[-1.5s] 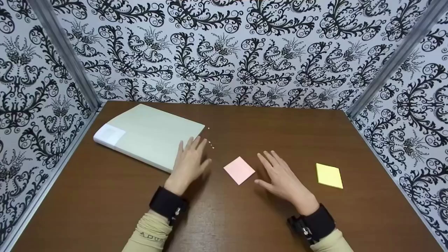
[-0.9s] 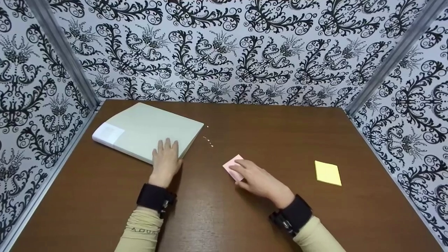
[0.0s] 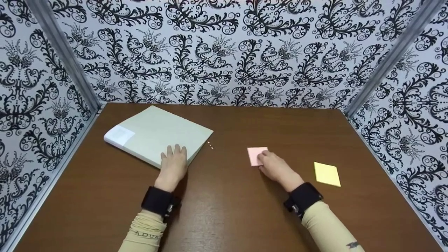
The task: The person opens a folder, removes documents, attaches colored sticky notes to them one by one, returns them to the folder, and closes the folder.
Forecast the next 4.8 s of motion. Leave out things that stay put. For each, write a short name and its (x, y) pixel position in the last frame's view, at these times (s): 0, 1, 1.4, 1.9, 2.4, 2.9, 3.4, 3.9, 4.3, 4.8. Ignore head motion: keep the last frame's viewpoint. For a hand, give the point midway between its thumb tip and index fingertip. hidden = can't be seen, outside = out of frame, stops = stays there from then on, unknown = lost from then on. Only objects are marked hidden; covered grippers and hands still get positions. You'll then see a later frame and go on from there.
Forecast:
pale green folder: (159, 137) (199, 142) (218, 149) (234, 154) (232, 154) (231, 151) (225, 146) (211, 142) (198, 151) (196, 152)
pink sticky note pad: (258, 156) (298, 146) stops
left hand: (186, 159) (212, 171) (225, 177) (231, 186) (234, 183) (248, 175) (231, 156) (212, 147) (175, 133) (151, 135)
right hand: (261, 166) (291, 153) (269, 151) (269, 160) (269, 156) (267, 150) (252, 173) (254, 180) stops

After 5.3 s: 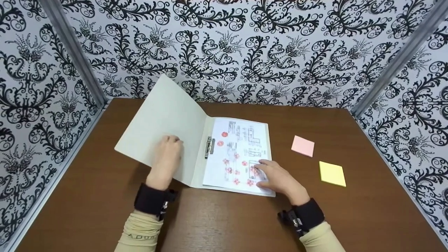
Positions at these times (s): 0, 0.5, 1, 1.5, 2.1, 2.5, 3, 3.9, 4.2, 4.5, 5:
left hand: (180, 149) (203, 167) (202, 169) (202, 169) (200, 167) (201, 162) (208, 162) (208, 166) stops

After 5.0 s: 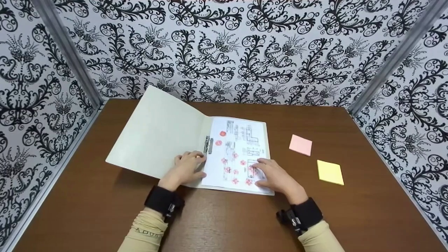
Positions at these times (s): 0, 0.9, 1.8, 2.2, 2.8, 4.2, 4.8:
pale green folder: (197, 146) (198, 146) (185, 147) (185, 145) (184, 146) (176, 147) (176, 147)
white document with drawings and red stamps: (237, 154) (237, 154) (227, 157) (225, 158) (223, 158) (215, 159) (220, 159)
left hand: (207, 167) (205, 156) (197, 149) (198, 152) (193, 164) (186, 167) (190, 169)
right hand: (257, 178) (257, 178) (248, 182) (246, 183) (244, 183) (242, 179) (244, 176)

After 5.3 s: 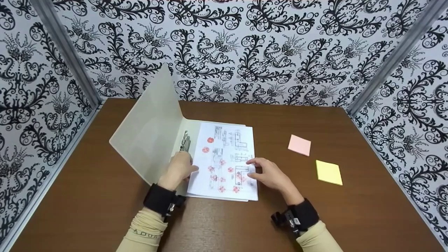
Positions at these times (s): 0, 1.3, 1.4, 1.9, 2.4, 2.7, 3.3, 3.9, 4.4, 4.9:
white document with drawings and red stamps: (224, 160) (238, 161) (238, 161) (242, 162) stops
left hand: (195, 171) (210, 178) (210, 178) (212, 180) (212, 179) (213, 179) (223, 182) (225, 186) stops
right hand: (250, 172) (262, 176) (263, 176) (266, 178) (266, 178) (266, 178) (272, 163) (294, 148) stops

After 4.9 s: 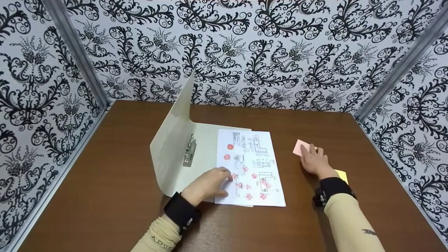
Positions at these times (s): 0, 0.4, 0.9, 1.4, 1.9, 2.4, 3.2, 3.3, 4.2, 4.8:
pink sticky note pad: (303, 149) (302, 150) (301, 150) (301, 150) (295, 147) (277, 147) (246, 158) (241, 159) (232, 165) (229, 170)
left hand: (230, 190) (229, 189) (207, 172) (204, 168) (203, 167) (200, 163) (219, 160) (224, 160) (232, 160) (229, 159)
right hand: (304, 154) (304, 156) (303, 156) (304, 155) (298, 151) (279, 149) (249, 162) (245, 164) (235, 172) (239, 166)

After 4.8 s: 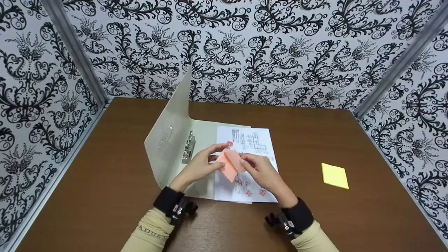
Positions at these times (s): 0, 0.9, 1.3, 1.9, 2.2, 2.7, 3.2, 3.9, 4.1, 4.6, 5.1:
pink sticky note pad: (228, 167) (222, 165) (219, 162) stops
single pink sticky note: (235, 160) (237, 157) (241, 154) (247, 152) (246, 152) (247, 152) (251, 159) (250, 166) (249, 166) (250, 165) (249, 169)
left hand: (229, 156) (225, 152) (220, 152) (219, 150) stops
right hand: (239, 162) (243, 159) (251, 154) (257, 153) (256, 153) (256, 156) (255, 163) (257, 172) (256, 173) (254, 174) (250, 174)

